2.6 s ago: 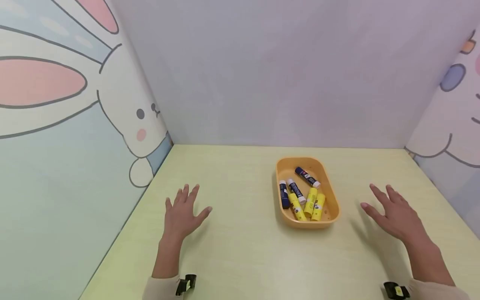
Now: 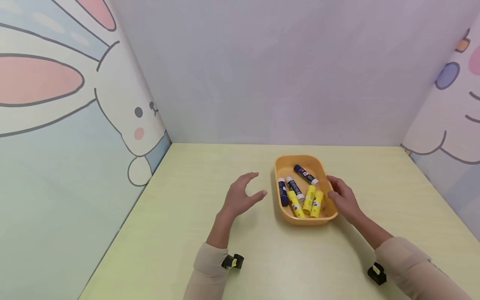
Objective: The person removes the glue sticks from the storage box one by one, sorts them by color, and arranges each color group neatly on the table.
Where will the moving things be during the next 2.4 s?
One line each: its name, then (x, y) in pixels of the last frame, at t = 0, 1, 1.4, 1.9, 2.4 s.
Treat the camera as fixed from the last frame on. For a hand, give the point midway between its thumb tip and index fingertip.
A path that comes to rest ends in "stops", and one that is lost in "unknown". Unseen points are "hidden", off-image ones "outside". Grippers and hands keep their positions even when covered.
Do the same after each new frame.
left hand: (262, 184) (288, 178) (295, 176) (303, 172) (306, 166)

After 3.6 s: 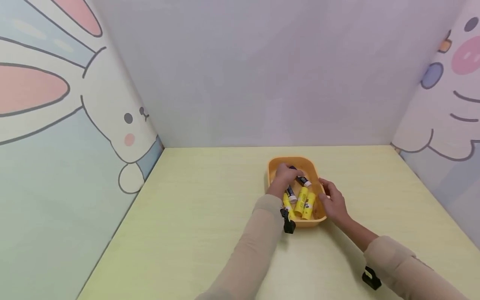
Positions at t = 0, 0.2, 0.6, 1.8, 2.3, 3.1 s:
left hand: (298, 170) (301, 169) (305, 170) (311, 174) (304, 169) (299, 167)

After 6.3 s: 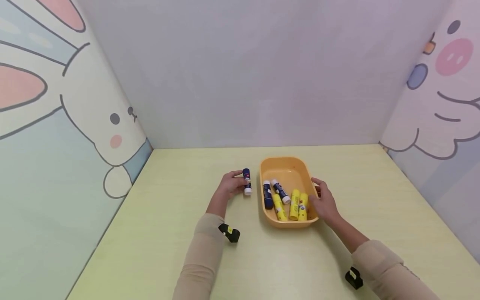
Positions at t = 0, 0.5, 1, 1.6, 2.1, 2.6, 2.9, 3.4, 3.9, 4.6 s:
left hand: (246, 178) (248, 180) (247, 179) (246, 179) (246, 178) (248, 175) (251, 175) (261, 172) (268, 169) (278, 169)

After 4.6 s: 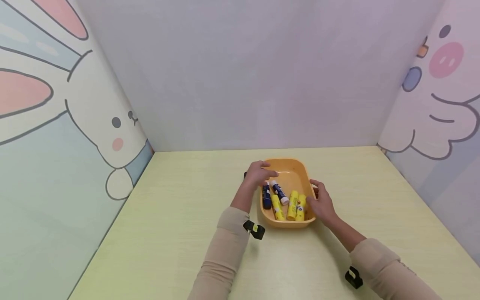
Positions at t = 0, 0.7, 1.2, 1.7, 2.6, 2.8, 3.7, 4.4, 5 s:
left hand: (275, 170) (282, 176) (287, 176) (286, 175) (291, 186) (291, 186) (289, 188) (287, 181) (282, 182)

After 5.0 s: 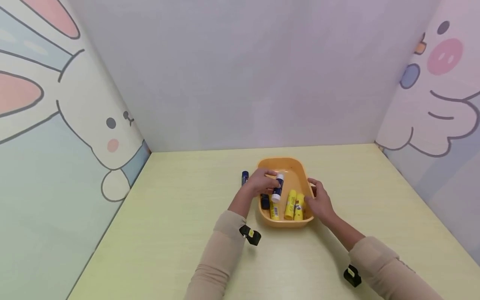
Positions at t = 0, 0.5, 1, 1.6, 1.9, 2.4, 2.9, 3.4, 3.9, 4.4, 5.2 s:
blue glue stick with white ends: (277, 187) (270, 187) (257, 186) (246, 187) (242, 187) (237, 186) (229, 184) stops
left hand: (281, 181) (273, 181) (260, 179) (246, 181) (242, 180) (236, 179) (229, 177) stops

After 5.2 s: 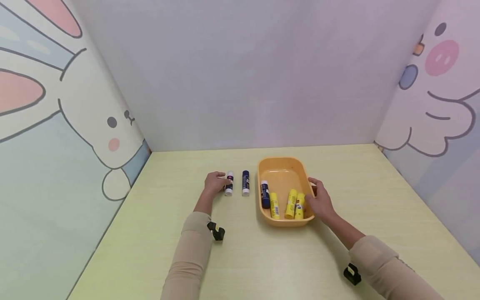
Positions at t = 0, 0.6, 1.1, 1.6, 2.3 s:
left hand: (227, 179) (227, 177) (229, 171) (240, 169) (262, 169)

